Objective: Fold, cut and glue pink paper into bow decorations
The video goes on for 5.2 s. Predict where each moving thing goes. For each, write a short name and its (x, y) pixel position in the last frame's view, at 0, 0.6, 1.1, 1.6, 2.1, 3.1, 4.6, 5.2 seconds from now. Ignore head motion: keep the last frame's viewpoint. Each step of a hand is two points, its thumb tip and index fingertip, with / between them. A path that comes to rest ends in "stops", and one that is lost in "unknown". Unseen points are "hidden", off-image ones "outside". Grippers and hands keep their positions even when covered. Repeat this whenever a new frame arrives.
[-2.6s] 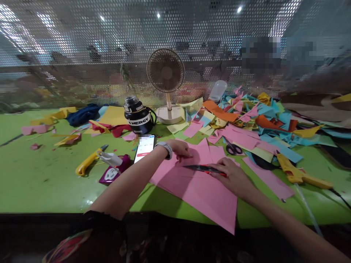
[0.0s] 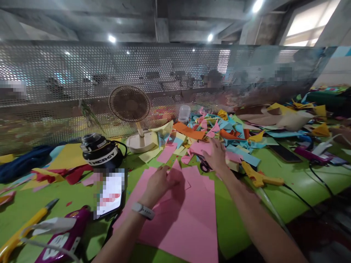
small folded pink paper piece: (177, 179) (184, 185) (183, 189) (180, 190) (179, 193) (186, 179) (170, 186) (179, 182)
left hand: (175, 181)/(171, 171) (186, 186)/(185, 180) (184, 190)/(182, 186) (182, 192)/(180, 190) (179, 197)/(176, 192) (176, 175)/(167, 185) (157, 177)/(159, 174) (178, 195)/(176, 199)
right hand: (203, 151)/(205, 140) (180, 169)/(187, 171) (181, 166)/(188, 170) (182, 163)/(194, 170) (199, 144)/(196, 153) (192, 154)/(199, 159) (187, 192)/(186, 195) (190, 192)/(190, 195)

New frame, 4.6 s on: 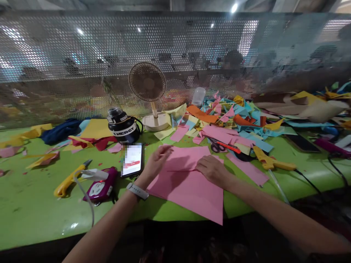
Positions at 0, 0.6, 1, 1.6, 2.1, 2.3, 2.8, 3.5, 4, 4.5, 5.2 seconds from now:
small folded pink paper piece: (184, 159) (191, 158) (188, 159) (190, 158) (192, 158) (194, 158) (197, 157) (195, 157) (193, 156) (197, 161) (187, 160)
left hand: (173, 150)/(174, 148) (190, 167)/(188, 171) (178, 165)/(171, 169) (204, 200)/(202, 167) (206, 195)/(199, 165) (205, 195)/(199, 166) (204, 193)/(200, 166) (204, 193)/(199, 167) (205, 192)/(197, 167) (199, 194)/(184, 166) (196, 194)/(182, 167)
right hand: (198, 167)/(196, 170) (200, 167)/(200, 170) (204, 168)/(204, 169) (204, 167)/(204, 168) (204, 167)/(205, 168) (207, 167)/(207, 169) (213, 165)/(208, 160) (197, 182)/(198, 166) (196, 183)/(198, 166) (212, 184)/(215, 165) (183, 170)/(195, 174)

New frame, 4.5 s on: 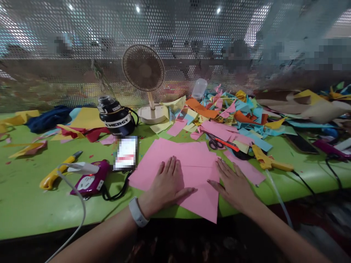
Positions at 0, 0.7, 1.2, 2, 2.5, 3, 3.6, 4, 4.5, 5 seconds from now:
small folded pink paper piece: (193, 158) (183, 156) (192, 157) (193, 157) (184, 157) (187, 157) (187, 157) (188, 159) (188, 156) (192, 157)
left hand: (194, 191)/(180, 162) (190, 192)/(178, 162) (189, 191)/(177, 163) (199, 167)/(184, 175) (173, 167)/(158, 178) (182, 164)/(179, 163) (182, 165)/(184, 167) (185, 163)/(184, 166) (182, 163)/(182, 166) (199, 185)/(191, 161)
right hand: (207, 181)/(211, 162) (178, 167)/(191, 171) (217, 171)/(231, 172) (193, 172)/(205, 173) (196, 169)/(207, 173) (197, 167)/(200, 165) (193, 168)/(194, 163) (193, 168)/(196, 167) (193, 162)/(196, 164) (198, 162)/(200, 164)

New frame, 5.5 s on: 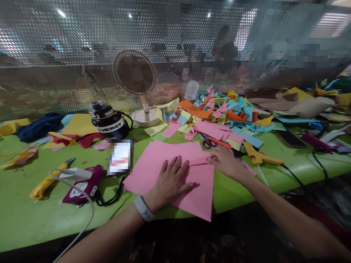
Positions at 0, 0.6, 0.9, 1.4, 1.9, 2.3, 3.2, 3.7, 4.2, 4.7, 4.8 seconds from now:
small folded pink paper piece: (190, 156) (189, 155) (185, 155) (183, 156) (181, 158) (181, 159) (182, 158) (183, 159) (188, 158) (180, 156) (181, 156)
left hand: (195, 186)/(188, 162) (193, 184)/(185, 162) (193, 184)/(184, 162) (193, 183)/(182, 163) (182, 179)/(173, 166) (167, 171)/(169, 172) (185, 185)/(174, 164) (193, 188)/(177, 164) (198, 194)/(181, 163) stops
right hand: (207, 158)/(207, 161) (187, 177)/(188, 160) (188, 178)/(188, 162) (189, 179)/(188, 161) (187, 180)/(188, 161) (187, 180)/(187, 161) (186, 180)/(188, 161) (186, 180)/(188, 161) (200, 177)/(202, 159) (183, 168)/(190, 171) (182, 169)/(189, 171)

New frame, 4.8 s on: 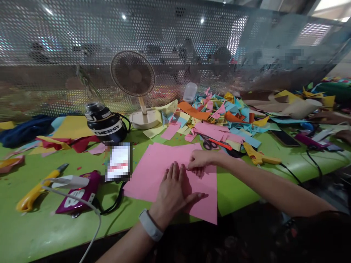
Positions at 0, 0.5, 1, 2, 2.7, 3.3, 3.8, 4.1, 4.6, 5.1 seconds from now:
small folded pink paper piece: (183, 159) (190, 159) (186, 160) (183, 161) (176, 161) (185, 144) (181, 158) (180, 162) (178, 146) (184, 147)
left hand: (203, 197)/(183, 165) (202, 195)/(181, 166) (200, 194)/(183, 165) (186, 172)/(173, 176) (167, 163)/(153, 172) (186, 145)/(183, 159) (178, 146)/(178, 151) (177, 143)/(175, 152) (181, 145)/(181, 150) (188, 148)/(191, 151)
right hand: (185, 171)/(192, 173) (203, 169)/(212, 169) (185, 172)/(196, 172) (185, 174)/(196, 171) (190, 169)/(191, 162) (184, 150)/(192, 152) (194, 159)/(177, 153) (186, 163)/(176, 166) (182, 157)/(180, 153) (184, 154)/(184, 148)

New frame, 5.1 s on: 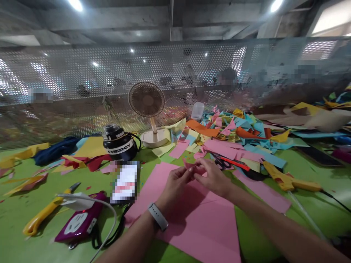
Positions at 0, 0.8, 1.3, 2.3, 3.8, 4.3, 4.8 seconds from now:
left hand: (197, 168)/(200, 171) (187, 163)/(191, 165) (188, 163)/(190, 164) (188, 163)/(186, 169) (188, 162)/(185, 168) (188, 163)/(185, 169) (185, 161)/(180, 169)
right hand: (193, 174)/(193, 168) (193, 164)/(195, 165) (194, 163)/(195, 165) (204, 150)/(196, 169) (189, 170)/(191, 176) (188, 174)/(191, 180) (199, 158)/(199, 164)

